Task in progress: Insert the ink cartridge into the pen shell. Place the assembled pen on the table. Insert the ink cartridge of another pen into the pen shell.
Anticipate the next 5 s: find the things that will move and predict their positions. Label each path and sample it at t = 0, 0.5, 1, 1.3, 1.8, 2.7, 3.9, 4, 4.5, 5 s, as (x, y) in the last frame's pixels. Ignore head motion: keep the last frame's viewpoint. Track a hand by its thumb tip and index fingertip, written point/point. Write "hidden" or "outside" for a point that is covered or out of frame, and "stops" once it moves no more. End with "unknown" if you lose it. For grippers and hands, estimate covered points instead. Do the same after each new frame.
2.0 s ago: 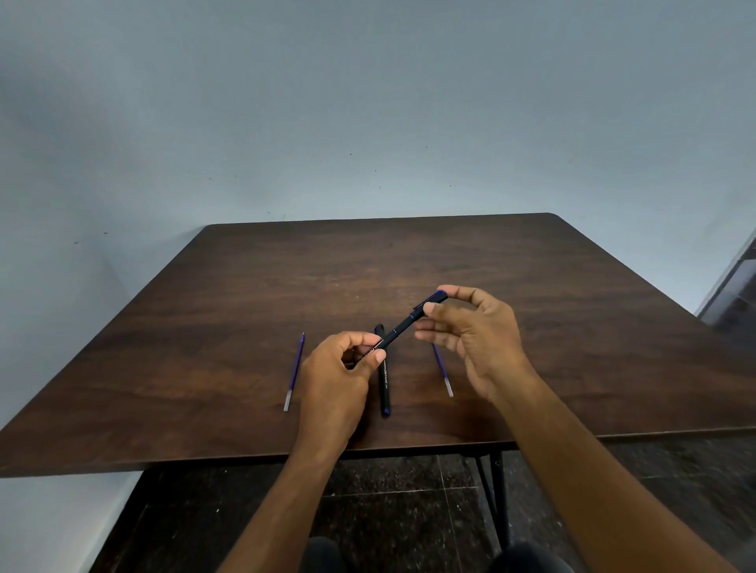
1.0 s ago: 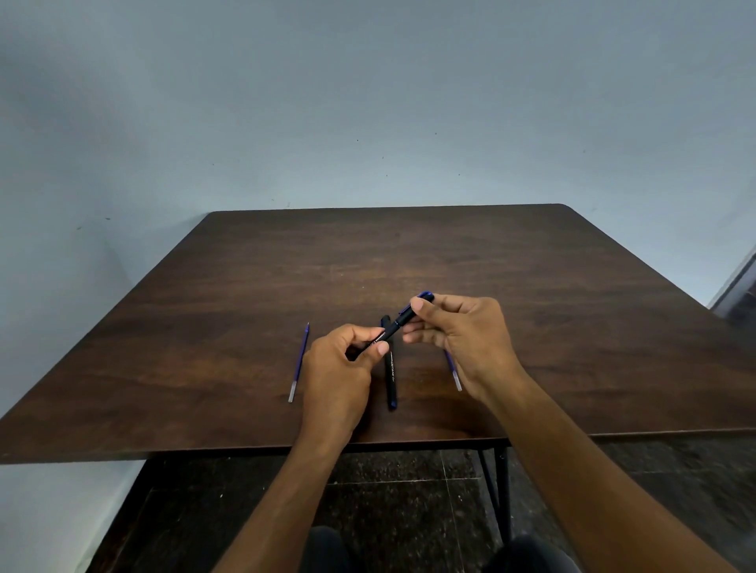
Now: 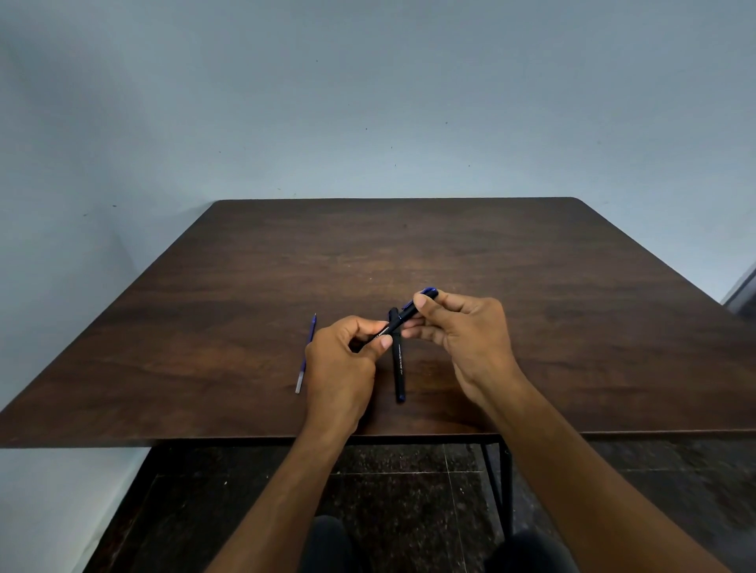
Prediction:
black pen with cap: (396, 321) (394, 321) (462, 319) (544, 328) (612, 363) (601, 361) (564, 355) stops
black pen barrel: (398, 365) (398, 365) (398, 365) (398, 365) (398, 365) (398, 365) (398, 365) (398, 365) (402, 379) (394, 336)
black pen cap with blue clip: (393, 314) (393, 314) (393, 314) (393, 314) (393, 314) (393, 314) (393, 314) (393, 314) (387, 329) (376, 321)
left hand: (387, 336)/(389, 325) (390, 333)/(390, 322) (402, 322)/(402, 321) (440, 315)/(444, 310) (512, 333)/(523, 329) (513, 331)/(524, 327) (362, 321)/(370, 305) (361, 321)/(371, 305) (379, 301)/(386, 342) (385, 306)/(391, 331)
right hand: (417, 297)/(411, 309) (401, 309)/(400, 313) (446, 297)/(442, 308) (494, 306)/(501, 313) (526, 342)/(534, 347) (527, 336)/(538, 347) (380, 327)/(409, 332) (383, 331)/(405, 330) (376, 348)/(402, 355) (389, 325)/(391, 357)

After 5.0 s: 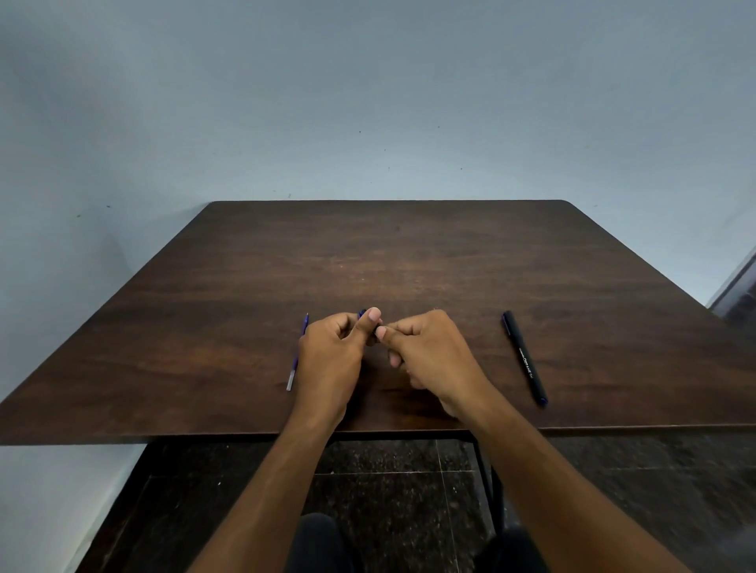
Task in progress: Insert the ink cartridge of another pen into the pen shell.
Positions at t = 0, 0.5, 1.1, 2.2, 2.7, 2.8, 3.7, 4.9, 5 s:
black pen barrel: (384, 336) (383, 334) (445, 366) (471, 369) (462, 363) (457, 369) (455, 363) stops
black pen cap with blue clip: (366, 320) (367, 321) (368, 326) (394, 335) hidden hidden hidden hidden hidden
black pen grip with blue tip: hidden hidden (410, 341) (436, 323) (424, 315) (421, 318) (415, 315) stops
left hand: (375, 306)/(381, 330) (376, 307)/(377, 340) (354, 307)/(371, 321) (393, 305)/(383, 304) (415, 318)/(431, 313) (413, 318)/(428, 310) (410, 315)/(417, 308) (423, 315)/(427, 313) (429, 314)/(423, 319)
right hand: (379, 325)/(381, 356) (379, 325)/(374, 352) (409, 347)/(428, 378) (447, 346)/(445, 344) (437, 336)/(428, 340) (433, 338)/(429, 352) (428, 336)/(423, 341) (430, 335)/(424, 323) (428, 335)/(422, 322)

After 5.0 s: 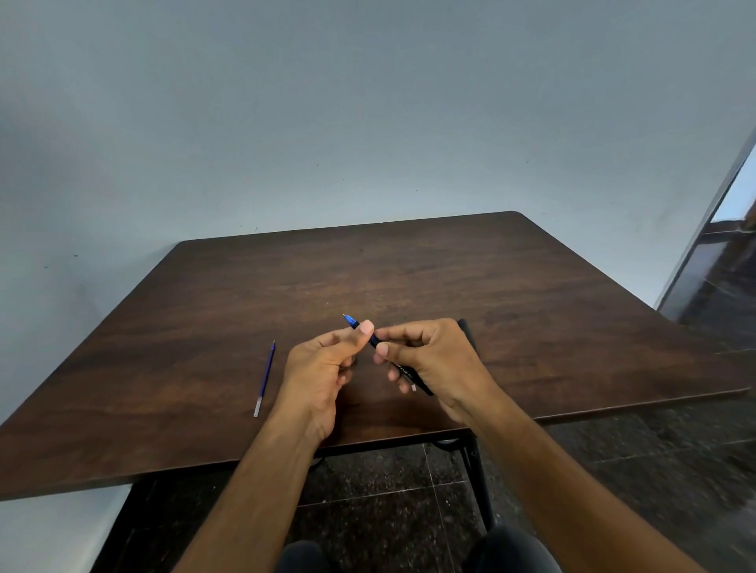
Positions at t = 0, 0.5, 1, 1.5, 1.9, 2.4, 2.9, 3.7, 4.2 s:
black pen barrel: (406, 371) (410, 371) (408, 376) (412, 375) (420, 374) (419, 375) (413, 376) (403, 379) (388, 382)
black pen grip with blue tip: (360, 328) (364, 332) (347, 329) (346, 325) (339, 340) (355, 361) (351, 376) stops
blue ink cartridge: hidden hidden hidden (372, 342) (375, 338) (376, 337) (372, 339) (350, 332) (283, 353)
left hand: (376, 327)/(375, 333) (362, 318)/(378, 323) (359, 310)/(344, 337) (354, 304)/(342, 330) (350, 319)/(332, 345) (376, 357)/(346, 375) (362, 341)/(345, 347) (328, 306)/(332, 314) (289, 310)/(286, 324)
right hand: (380, 347)/(374, 336) (377, 353)/(375, 338) (375, 360)/(374, 345) (380, 351)/(376, 349) (387, 349)/(384, 349) (387, 347)/(384, 349) (384, 349)/(379, 350) (374, 351)/(368, 350) (362, 356)/(352, 352)

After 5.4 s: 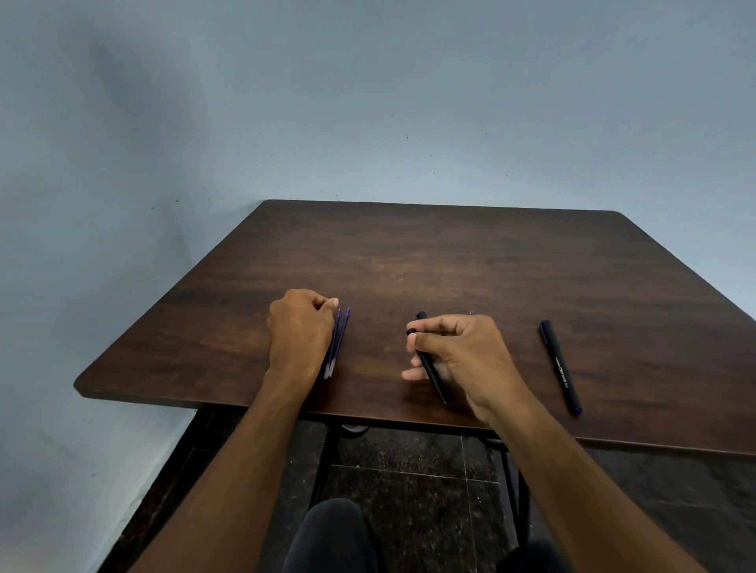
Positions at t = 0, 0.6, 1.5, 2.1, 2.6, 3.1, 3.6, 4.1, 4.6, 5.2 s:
black pen barrel: (429, 366) (447, 325) (422, 324) (420, 330) stops
black pen grip with blue tip: (431, 357) (431, 357) (431, 357) (431, 357) (431, 357) (431, 357) (431, 357) (431, 357) (457, 335) (489, 309)
blue ink cartridge: (476, 317) (476, 317) (477, 349) (475, 339) (492, 293) (464, 309) (451, 311) stops
left hand: (334, 295)/(333, 307) (450, 332)/(444, 320) (428, 327)/(425, 314) (425, 330)/(426, 314) (427, 335)/(433, 321) (427, 335)/(431, 318) (427, 333)/(430, 318) stops
right hand: (411, 340)/(407, 334) (449, 309)/(456, 312) (473, 335)/(489, 350) (461, 332)/(477, 347) (489, 294)/(493, 301) (458, 315)/(456, 322) (471, 303)/(467, 309) (459, 311)/(463, 321) (419, 346)/(449, 357) (482, 318)/(483, 320)

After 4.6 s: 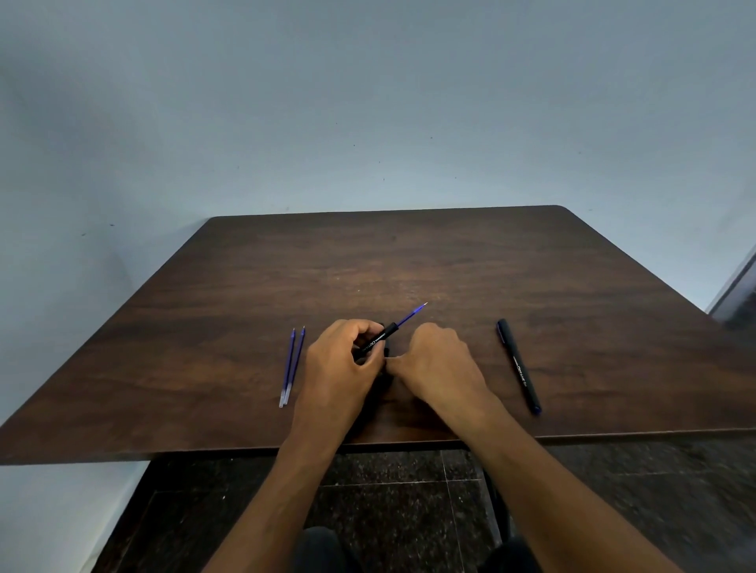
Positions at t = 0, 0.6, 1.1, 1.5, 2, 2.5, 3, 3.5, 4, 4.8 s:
black pen grip with blue tip: (414, 345) (443, 315) (454, 295) (438, 301) (438, 300) (415, 315) (417, 318) stops
right hand: (380, 358)/(411, 366) (440, 323)/(441, 325) (441, 305)/(439, 300) (427, 312)/(423, 309) (426, 311)/(423, 306) (405, 326)/(401, 323) (407, 329)/(401, 324) (411, 331)/(401, 323) (407, 332)/(400, 331) (404, 335)/(404, 318)

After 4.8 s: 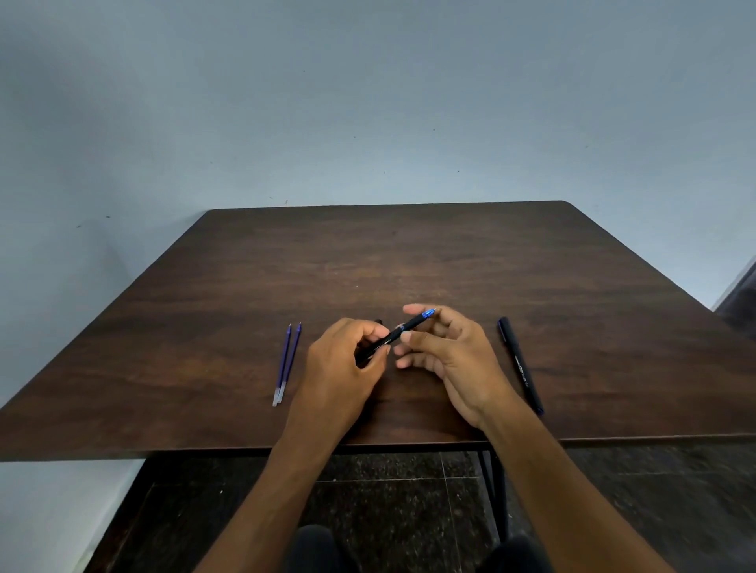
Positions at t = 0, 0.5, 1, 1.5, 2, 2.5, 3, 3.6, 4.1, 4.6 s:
black pen barrel: (378, 344) (378, 344) (378, 346) (377, 347) (376, 347) (374, 350) (376, 351) (373, 351) (367, 344) (363, 341)
black pen cap with blue clip: (380, 324) (380, 324) (380, 324) (380, 324) (380, 324) (380, 324) (380, 324) (380, 324) (380, 324) (377, 346)
black pen grip with blue tip: (416, 320) (416, 320) (416, 321) (417, 322) (415, 322) (413, 325) (414, 328) (414, 325) (396, 311) (387, 308)
left hand: (381, 350)/(383, 333) (382, 350)/(382, 332) (383, 351)/(384, 333) (384, 351)/(385, 334) (381, 352)/(382, 334) (380, 354)/(381, 337) (380, 357)/(381, 340) (382, 354)/(382, 331) (372, 348)/(371, 330) (369, 346)/(368, 327)
right hand: (401, 335)/(402, 317) (400, 333)/(403, 315) (399, 333)/(402, 320) (398, 333)/(398, 326) (395, 330)/(397, 331) (397, 333)/(399, 329) (403, 332)/(402, 326) (408, 333)/(402, 331) (398, 339)/(400, 343) (374, 344)/(386, 339)

